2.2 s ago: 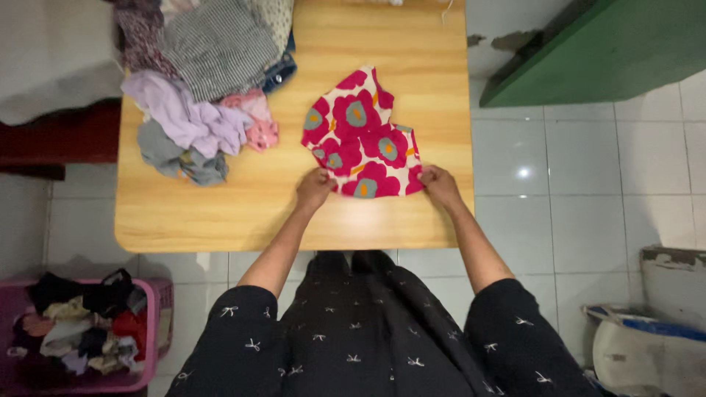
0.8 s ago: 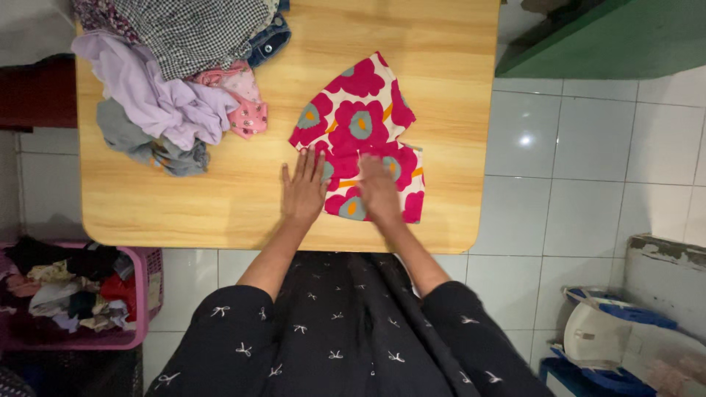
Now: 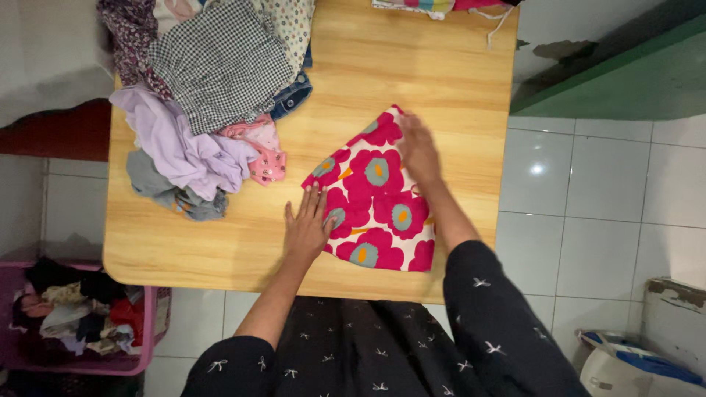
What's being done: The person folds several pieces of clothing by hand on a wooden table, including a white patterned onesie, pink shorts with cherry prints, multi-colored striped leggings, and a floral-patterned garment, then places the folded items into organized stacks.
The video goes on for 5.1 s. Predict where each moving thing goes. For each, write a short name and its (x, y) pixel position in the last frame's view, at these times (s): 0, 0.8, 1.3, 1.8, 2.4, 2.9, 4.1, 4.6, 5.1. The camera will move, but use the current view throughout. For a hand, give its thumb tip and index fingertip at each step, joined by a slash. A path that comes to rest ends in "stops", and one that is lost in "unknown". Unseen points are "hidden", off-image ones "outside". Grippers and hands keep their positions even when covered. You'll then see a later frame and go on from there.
pink floral shorts: (372, 196) (377, 202) (376, 198) (428, 214) (386, 193) (392, 200) (396, 201) (393, 193) (394, 200)
left hand: (335, 218)/(324, 188) (340, 225)/(333, 200) (336, 246)/(344, 241) (367, 204)/(382, 191) (343, 223)/(330, 199) (347, 228)/(334, 216) (352, 209)/(346, 180) (357, 203)/(346, 171) (348, 207)/(323, 180)
right hand: (400, 141)/(401, 119) (422, 229)/(436, 203) (424, 248)/(425, 240) (505, 181)/(501, 177) (429, 227)/(440, 223) (441, 227)/(454, 220) (352, 202)/(350, 182) (399, 170)/(403, 149) (457, 238)/(469, 222)

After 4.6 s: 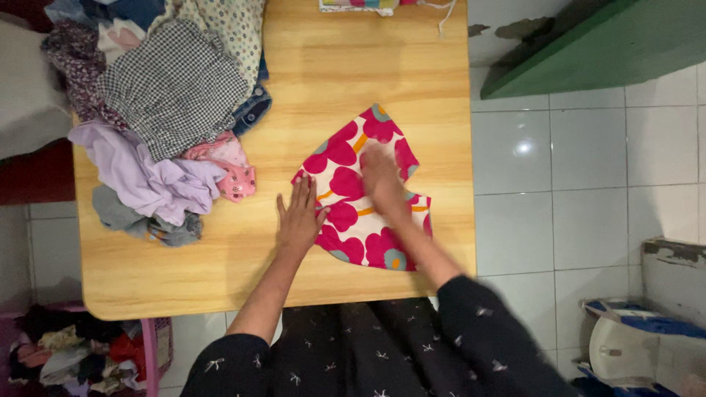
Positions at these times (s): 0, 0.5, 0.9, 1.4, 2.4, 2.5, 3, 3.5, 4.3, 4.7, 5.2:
pink floral shorts: (363, 194) (364, 201) (364, 206) (373, 196) (360, 207) (358, 205) (367, 202) (367, 212) (359, 212) (362, 219) (380, 216)
left hand: (328, 210)/(312, 178) (320, 215)/(290, 191) (323, 213)/(316, 211) (317, 169)/(318, 165) (314, 228)/(309, 222) (316, 225)/(313, 219) (316, 223)/(313, 212) (319, 234)/(312, 219) (332, 223)/(323, 193) (333, 245)/(325, 215) (339, 227)/(327, 218)
right hand: (365, 170)/(366, 149) (433, 231)/(442, 214) (421, 222)/(424, 222) (439, 188)/(437, 191) (408, 211)/(411, 200) (392, 190)/(394, 176) (413, 175)/(410, 175) (425, 235)/(427, 241) (412, 194)/(424, 176) (407, 221)/(420, 201) (347, 235)/(354, 211)

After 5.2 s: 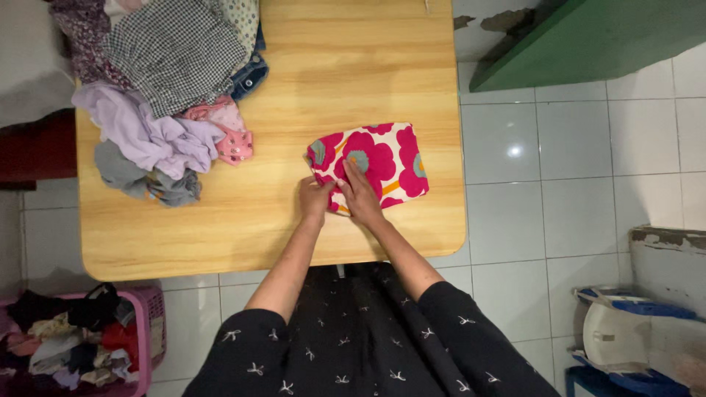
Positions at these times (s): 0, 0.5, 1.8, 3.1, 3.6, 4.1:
pink floral shorts: (371, 167) (367, 161) (364, 159) (369, 157) outside outside
left hand: (331, 180)/(319, 173) (385, 192)/(374, 155) (324, 126)/(327, 126) (358, 159)/(357, 143) outside outside
right hand: (340, 180)/(346, 159) (392, 150)/(382, 149) (352, 211)/(354, 206) (387, 161)/(385, 152) outside outside

